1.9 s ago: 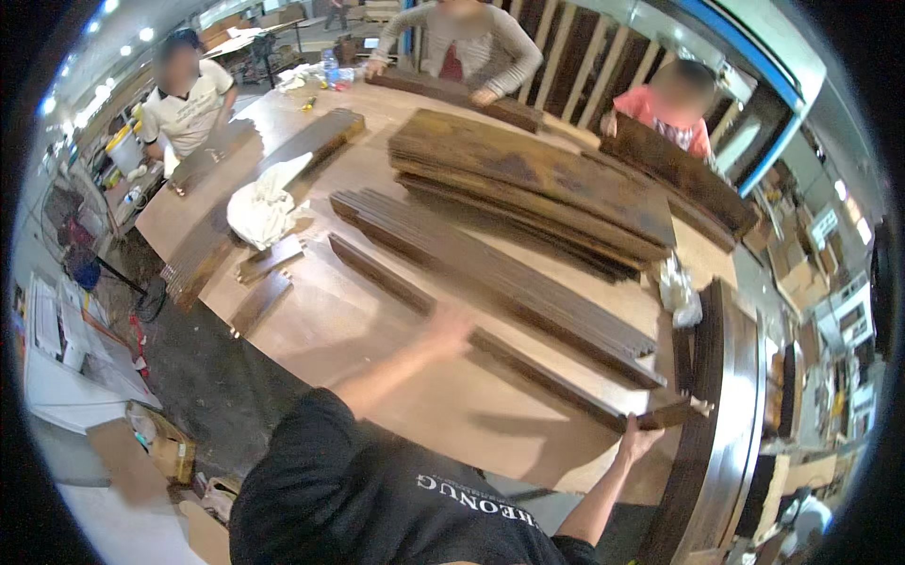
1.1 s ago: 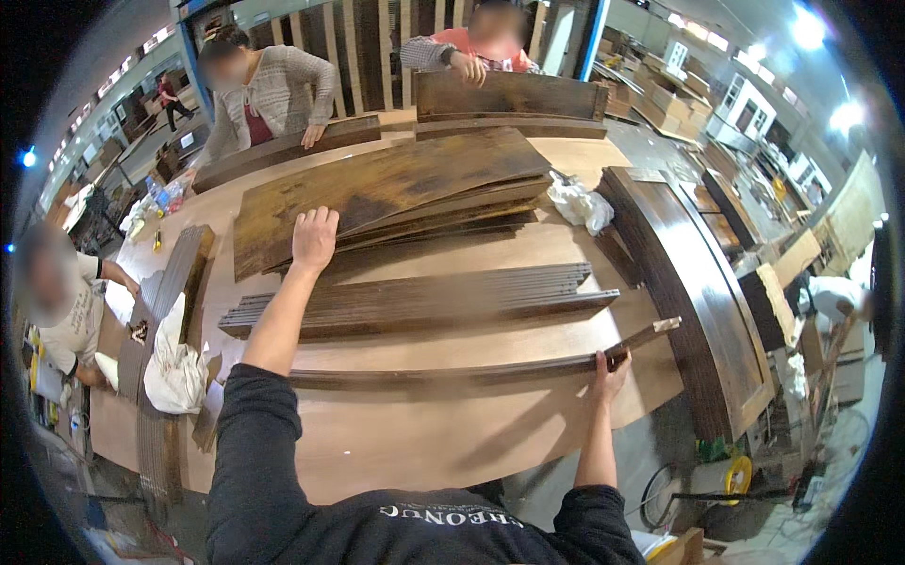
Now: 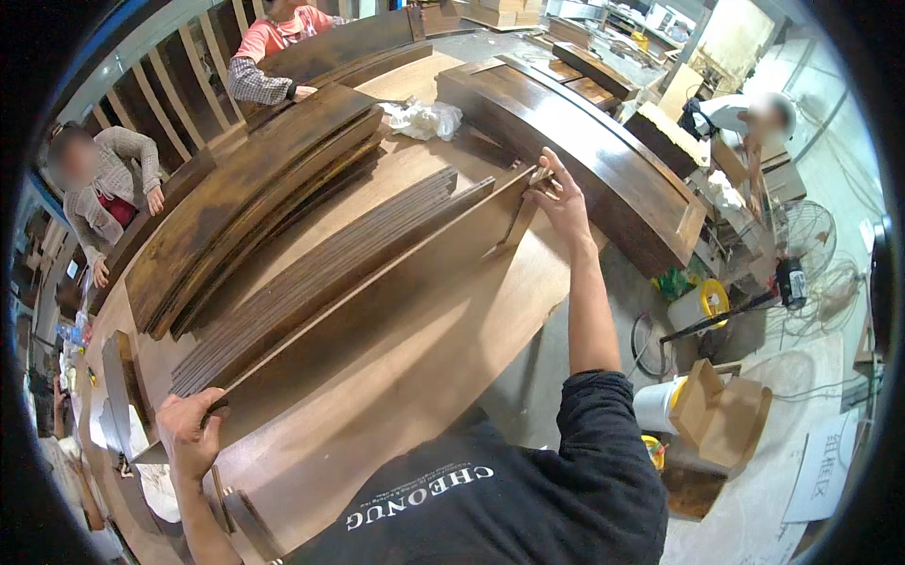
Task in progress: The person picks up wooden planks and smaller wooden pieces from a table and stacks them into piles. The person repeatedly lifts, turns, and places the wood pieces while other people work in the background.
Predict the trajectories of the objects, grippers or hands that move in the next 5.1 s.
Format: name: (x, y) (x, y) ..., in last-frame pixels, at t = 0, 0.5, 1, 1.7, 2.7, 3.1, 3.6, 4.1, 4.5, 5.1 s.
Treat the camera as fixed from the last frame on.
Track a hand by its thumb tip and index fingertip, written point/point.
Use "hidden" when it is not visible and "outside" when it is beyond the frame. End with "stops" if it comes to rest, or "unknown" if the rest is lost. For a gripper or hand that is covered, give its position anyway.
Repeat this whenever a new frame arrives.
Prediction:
wide thin brown wooden panel: (368, 301) (365, 308) (376, 298) (367, 312) (385, 284) (376, 276) (375, 276) (372, 279) (383, 283) (354, 317)
long grooved wooden rail: (376, 334) (378, 337) (381, 328) (371, 339) (394, 319) (385, 311) (389, 317) (390, 319) (400, 326) (347, 351)
short wooden piece with dowels: (523, 212) (527, 210) (523, 212) (566, 180) (568, 173) (570, 172) (568, 173) (563, 169) (568, 172) (586, 172)
short wooden piece with dowels: (215, 501) (215, 501) (215, 501) (215, 501) (170, 470) (182, 411) (183, 414) (180, 412) (179, 413) (193, 409)
left hand: (218, 414)/(214, 398) (211, 385)/(211, 362) (231, 373)/(233, 354) (188, 424)/(157, 415) (183, 461)/(150, 482) (198, 399)/(166, 393) (194, 393)/(166, 392) (188, 391)/(162, 392) (180, 397)/(164, 397) (181, 411)/(180, 404)
right hand: (527, 194)/(547, 153) (534, 171)/(542, 161) (527, 174)/(543, 165) (565, 149)/(580, 142) (567, 138)/(579, 132) (578, 141)/(577, 136) (573, 140)/(581, 135) (560, 136)/(575, 130) (564, 136)/(577, 131) (588, 140)/(600, 133)

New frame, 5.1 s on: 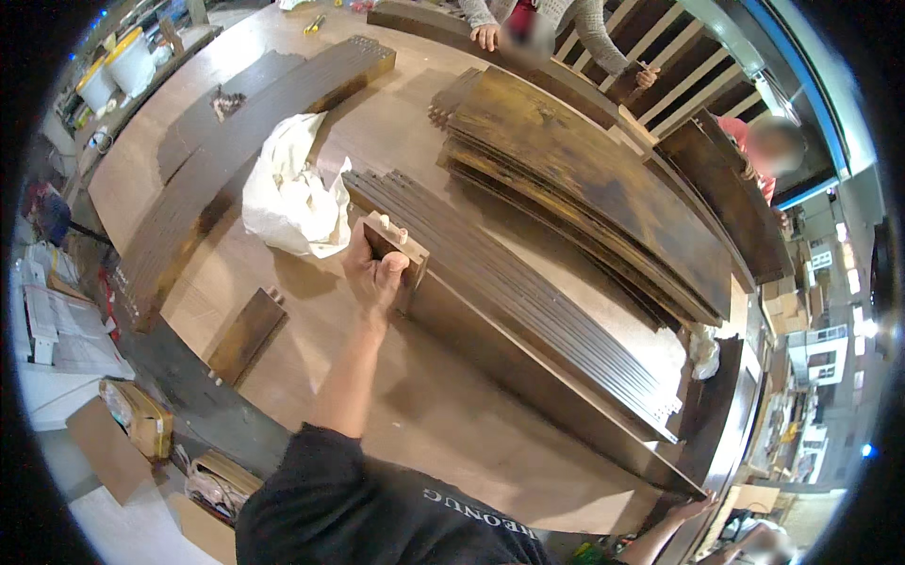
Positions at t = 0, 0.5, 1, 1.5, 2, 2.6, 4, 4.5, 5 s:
wide thin brown wooden panel: (544, 388) (549, 402) (532, 388) (479, 434) (526, 464) (564, 430) (600, 477) (604, 482) (610, 495)
long grooved wooden rail: (516, 403) (527, 410) (510, 416) (504, 396) (544, 438) (536, 448) (573, 491) (578, 499) (593, 507)
short wooden piece with dowels: (687, 497) (691, 497) (683, 496) (645, 515) (643, 525) (658, 507) (654, 500) (673, 532) (682, 543)
short wooden piece with dowels: (394, 261) (393, 281) (365, 286) (286, 299) (336, 306) (482, 321) hidden hidden hidden
long grooved wooden rail: (526, 339) (526, 339) (526, 339) (526, 339) (555, 370) (618, 381) (638, 432) (631, 427) (617, 436)
left hand: (394, 258)/(379, 221) (403, 283)/(392, 247) (356, 277)/(358, 243) (467, 328)/(433, 278) (480, 352)/(494, 337) (561, 354)/(603, 326) (541, 420)/(643, 420) (538, 415)/(630, 406) (554, 432)/(634, 430)
right hand: (714, 493)/(718, 494) (714, 495)/(719, 490) (711, 499)/(711, 491) (655, 540)/(663, 533) (651, 543)/(658, 537) (686, 504)/(687, 505) (683, 493)/(690, 494) (779, 560)/(787, 543) (763, 507)/(758, 500)

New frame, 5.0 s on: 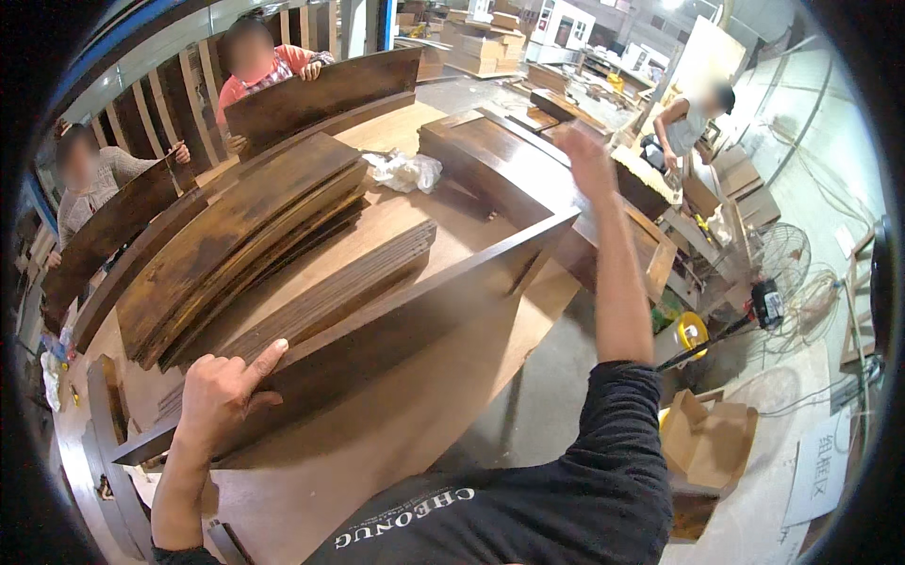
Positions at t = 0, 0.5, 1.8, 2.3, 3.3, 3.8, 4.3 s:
wide thin brown wooden panel: (389, 360) (339, 377) (264, 427) (266, 430) (301, 367) stops
long grooved wooden rail: (396, 381) (348, 396) (285, 451) (285, 454) (328, 396) (328, 410) (332, 410)
short wooden piece with dowels: (533, 268) (515, 277) hidden hidden (478, 258) (487, 255) hidden
short wooden piece with dowels: hidden hidden (198, 473) (197, 469) (214, 459) (210, 463) (215, 453)
long grooved wooden rail: (368, 322) (315, 352) (228, 394) (233, 396) (286, 330) stops
left hand: (276, 401)/(281, 339) (230, 419)/(198, 359) (196, 451)/(160, 441) (198, 450)/(166, 435) (199, 413)/(166, 375) (197, 416)/(170, 385) (185, 390)/(167, 366)
right hand: (568, 135)/(561, 142) (516, 209)/(519, 197) (308, 353)/(294, 329) (315, 356)/(310, 326) (395, 295)/(381, 267) (388, 293)/(377, 262) (393, 301)/(375, 259)

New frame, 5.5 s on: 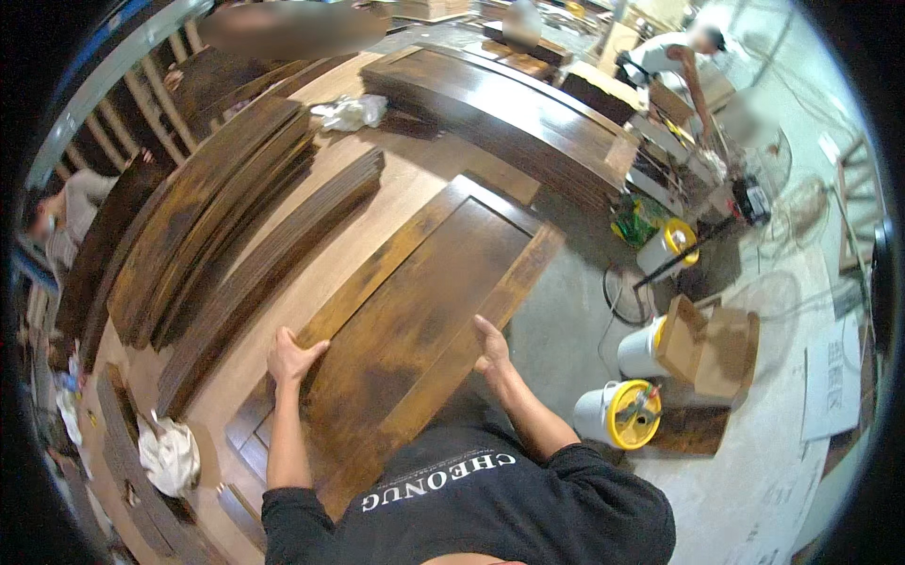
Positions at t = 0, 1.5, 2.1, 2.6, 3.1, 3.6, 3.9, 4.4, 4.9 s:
wide thin brown wooden panel: (403, 332) (408, 184) (406, 139) (363, 224) (364, 254) (367, 186) (376, 234) (390, 202) (351, 141)
long grooved wooden rail: (356, 287) (383, 143) (382, 94) (343, 195) (341, 233) (335, 150) (353, 212) (365, 181) (301, 92)
short wooden piece with dowels: (506, 212) (484, 128) (494, 101) (480, 141) (487, 136) (483, 88) (482, 140) (481, 121) (452, 83)
short wooden piece with dowels: (266, 445) (242, 289) (258, 251) (195, 343) (211, 412) (222, 337) (206, 376) (236, 324) (251, 262)
long grooved wooden rail: (445, 374) (423, 212) (423, 175) (379, 246) (381, 276) (394, 216) (394, 250) (408, 217) (390, 192)
left hand: (322, 344)/(290, 341) (349, 193)/(314, 175) (388, 147)/(349, 119) (289, 258)/(255, 222) (293, 295)/(259, 283) (241, 324)/(197, 323) (280, 297)/(243, 291) (342, 235)/(292, 234) (253, 229)/(229, 198)
right hand: (475, 316)/(461, 312) (485, 163)/(483, 147) (485, 154)/(482, 128) (465, 182)/(465, 172) (476, 179)/(473, 170) (471, 145)/(467, 121) (473, 187)/(467, 171) (484, 123)/(498, 90) (453, 143)/(456, 98)

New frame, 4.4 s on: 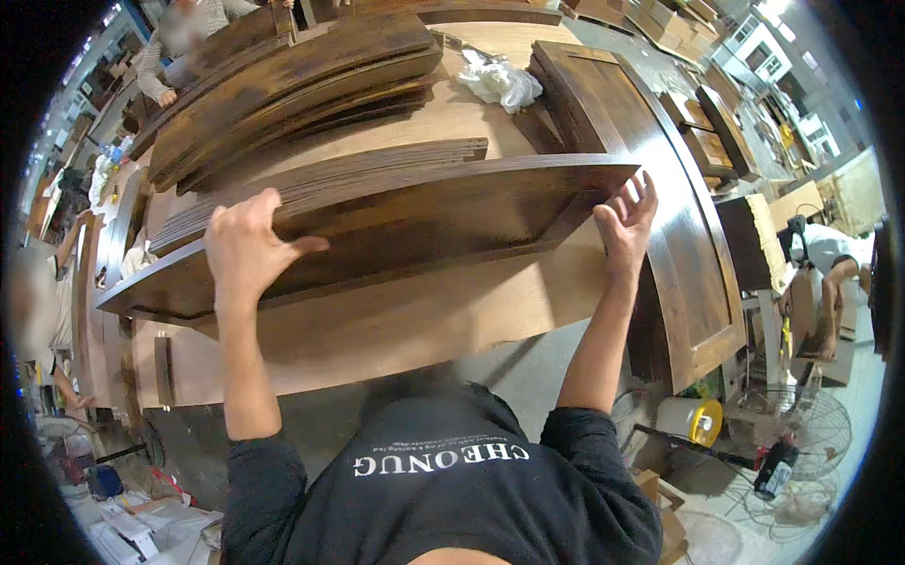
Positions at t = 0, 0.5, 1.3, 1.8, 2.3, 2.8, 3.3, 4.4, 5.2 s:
wide thin brown wooden panel: (396, 240) (349, 145) (304, 229) (334, 336) (356, 328) (361, 330) (357, 328) (368, 310) (373, 272)
long grooved wooden rail: (385, 198) (307, 58) (290, 180) (351, 385) (378, 385) (377, 391) (373, 389) (386, 386) (378, 323)
short wooden piece with dowels: (580, 212) (578, 137) (492, 247) (407, 419) (495, 350) (466, 369) (462, 375) (571, 341) (581, 294)
short wooden piece with dowels: (158, 307) (135, 281) (162, 267) (239, 345) (252, 349) (255, 346) (253, 348) (207, 381) (148, 320)
long grooved wooden rail: (403, 271) (362, 234) (323, 273) (290, 295) (319, 283) (333, 278) (328, 277) (330, 246) (358, 220)
short wooden piece with dowels: (163, 370) (163, 370) (163, 370) (163, 370) (153, 352) (154, 364) stops
left hand: (325, 244)/(271, 218) (195, 227)/(184, 181) (156, 287)/(133, 271) (260, 434)/(246, 422) (183, 358)/(169, 345) (224, 355)/(210, 343) (217, 359)/(213, 368) (204, 369)/(175, 329) (188, 327)/(152, 317)
right hand: (591, 206)/(644, 174) (543, 202)/(585, 149) (459, 263)/(463, 239) (447, 395)/(418, 355) (432, 389)/(424, 375) (441, 388)/(432, 376) (437, 390)/(429, 381) (403, 393)/(380, 373) (541, 296)/(579, 281)

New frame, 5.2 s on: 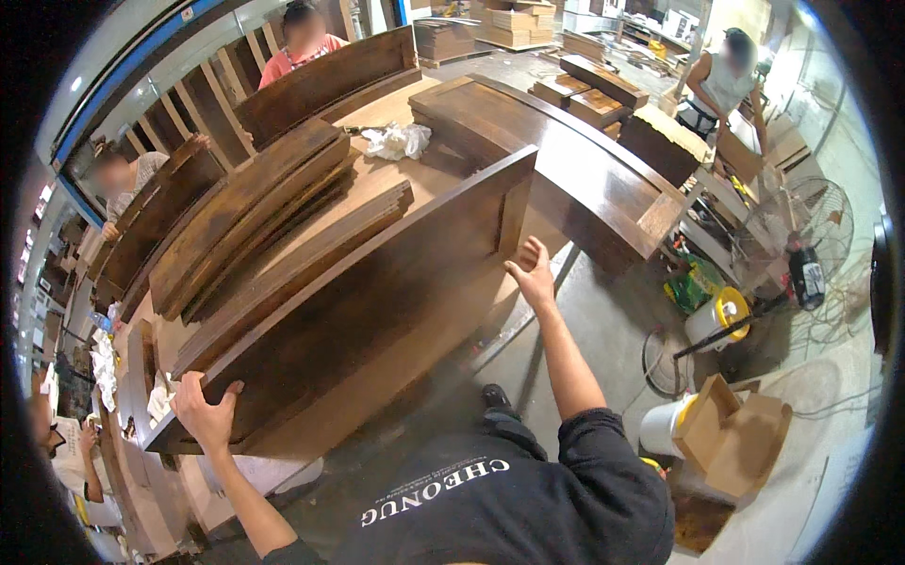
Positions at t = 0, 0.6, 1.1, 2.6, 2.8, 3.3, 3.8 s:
wide thin brown wooden panel: (375, 314) (391, 303) (319, 349) (546, 119) (534, 140) (550, 145) (550, 145)
long grooved wooden rail: (396, 353) (415, 329) (347, 376) (584, 93) (570, 115) stops
short wooden piece with dowels: (515, 219) (512, 194) (477, 216) (685, 247) (646, 217) (650, 209) (650, 209)
short wooden piece with dowels: (191, 438) (206, 432) (206, 443) (423, 44) (437, 79) (444, 83) (444, 83)
long grooved wooden rail: (346, 275) (366, 272) (287, 318) (520, 151) (508, 162) (522, 165) (522, 165)
left hand: (236, 379)/(202, 379) (349, 286)/(301, 300) (356, 273)/(310, 258) (467, 112)/(461, 121) (493, 202)/(470, 196) (489, 303)/(482, 277) (482, 328)/(470, 307)
right hand: (507, 264)/(530, 238) (499, 221)/(502, 194) (455, 209)/(432, 144) (643, 129)/(659, 117) (627, 175)/(645, 152) (650, 233)/(665, 227) (497, 236)/(494, 225)

